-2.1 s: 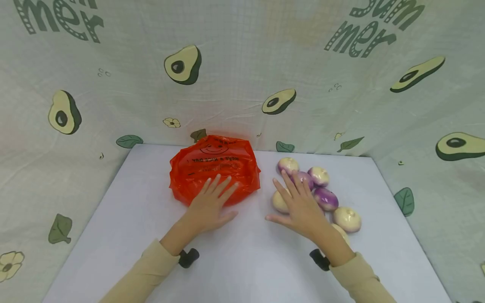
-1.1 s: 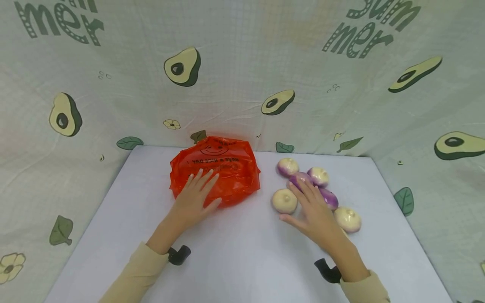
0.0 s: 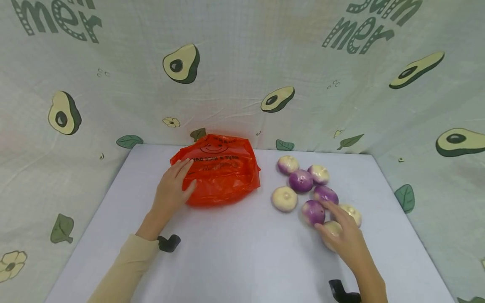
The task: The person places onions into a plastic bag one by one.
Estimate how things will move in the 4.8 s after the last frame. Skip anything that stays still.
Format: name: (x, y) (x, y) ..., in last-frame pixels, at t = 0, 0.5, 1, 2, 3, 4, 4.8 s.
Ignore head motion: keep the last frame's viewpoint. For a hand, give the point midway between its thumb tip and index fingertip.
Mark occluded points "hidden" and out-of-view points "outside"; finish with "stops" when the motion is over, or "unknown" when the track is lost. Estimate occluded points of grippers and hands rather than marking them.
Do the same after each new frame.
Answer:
white onion: (333, 233) (333, 233) (333, 234) (332, 236) (316, 225) (257, 192) (236, 172)
left hand: (192, 172) (179, 170) (172, 170) (171, 173) (169, 176) stops
right hand: (323, 215) (342, 231) (342, 238) (341, 241) (322, 229) (263, 195) (240, 172)

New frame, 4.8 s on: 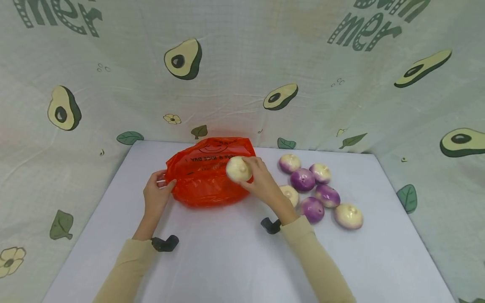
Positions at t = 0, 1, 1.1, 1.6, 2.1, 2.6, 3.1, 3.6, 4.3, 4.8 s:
right hand: (241, 171) (234, 175) (234, 175) (235, 177) (235, 174) (240, 174) (254, 181) (279, 192) (308, 205) (318, 210)

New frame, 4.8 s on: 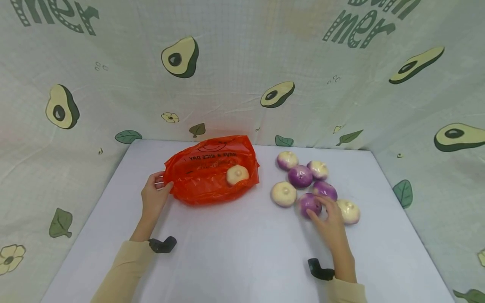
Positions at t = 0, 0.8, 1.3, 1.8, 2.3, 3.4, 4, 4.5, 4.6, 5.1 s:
purple onion: (309, 205) (307, 205) (306, 205) (307, 208) (297, 214) (265, 198) (253, 187) (240, 175) (238, 175) (228, 177)
right hand: (316, 206) (310, 207) (309, 206) (310, 207) (301, 214) (269, 198) (254, 186) (242, 174) (240, 174) (227, 177)

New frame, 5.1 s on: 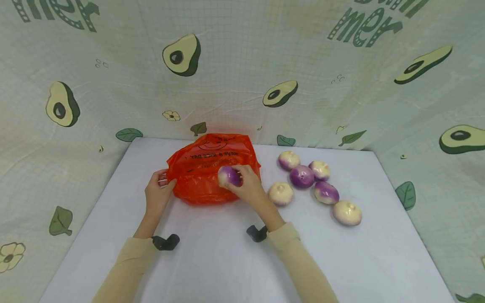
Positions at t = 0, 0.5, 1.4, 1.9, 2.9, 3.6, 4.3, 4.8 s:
purple onion: (229, 178) (224, 182) (225, 183) (224, 184) (215, 188) stops
right hand: (228, 177) (224, 181) (226, 183) (229, 183) (265, 178) (287, 190) (291, 195) (291, 193)

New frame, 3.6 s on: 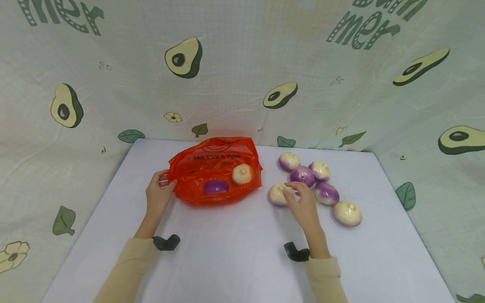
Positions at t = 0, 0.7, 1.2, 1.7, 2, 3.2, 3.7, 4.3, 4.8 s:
white onion with purple base: (280, 194) (281, 194) (281, 190) (280, 185) (279, 184) (270, 183) (238, 174) (210, 175) (195, 179)
right hand: (287, 190) (292, 195) (291, 194) (289, 186) (288, 184) (277, 184) (242, 175) (209, 172) (194, 176)

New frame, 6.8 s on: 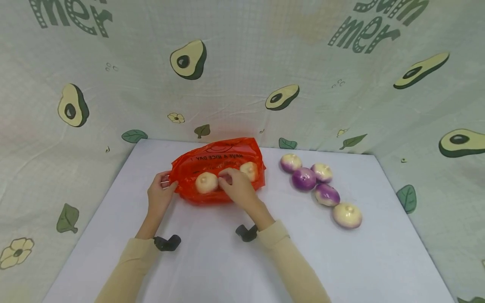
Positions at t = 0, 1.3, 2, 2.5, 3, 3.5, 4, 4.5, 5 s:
white onion: (347, 215) (347, 215) (347, 215) (347, 215) (346, 213) (347, 213) (347, 214) (336, 215) (309, 212)
right hand: (218, 179) (286, 189) (325, 196) (354, 205) (362, 214) (362, 214) (362, 215) (348, 217) (317, 213)

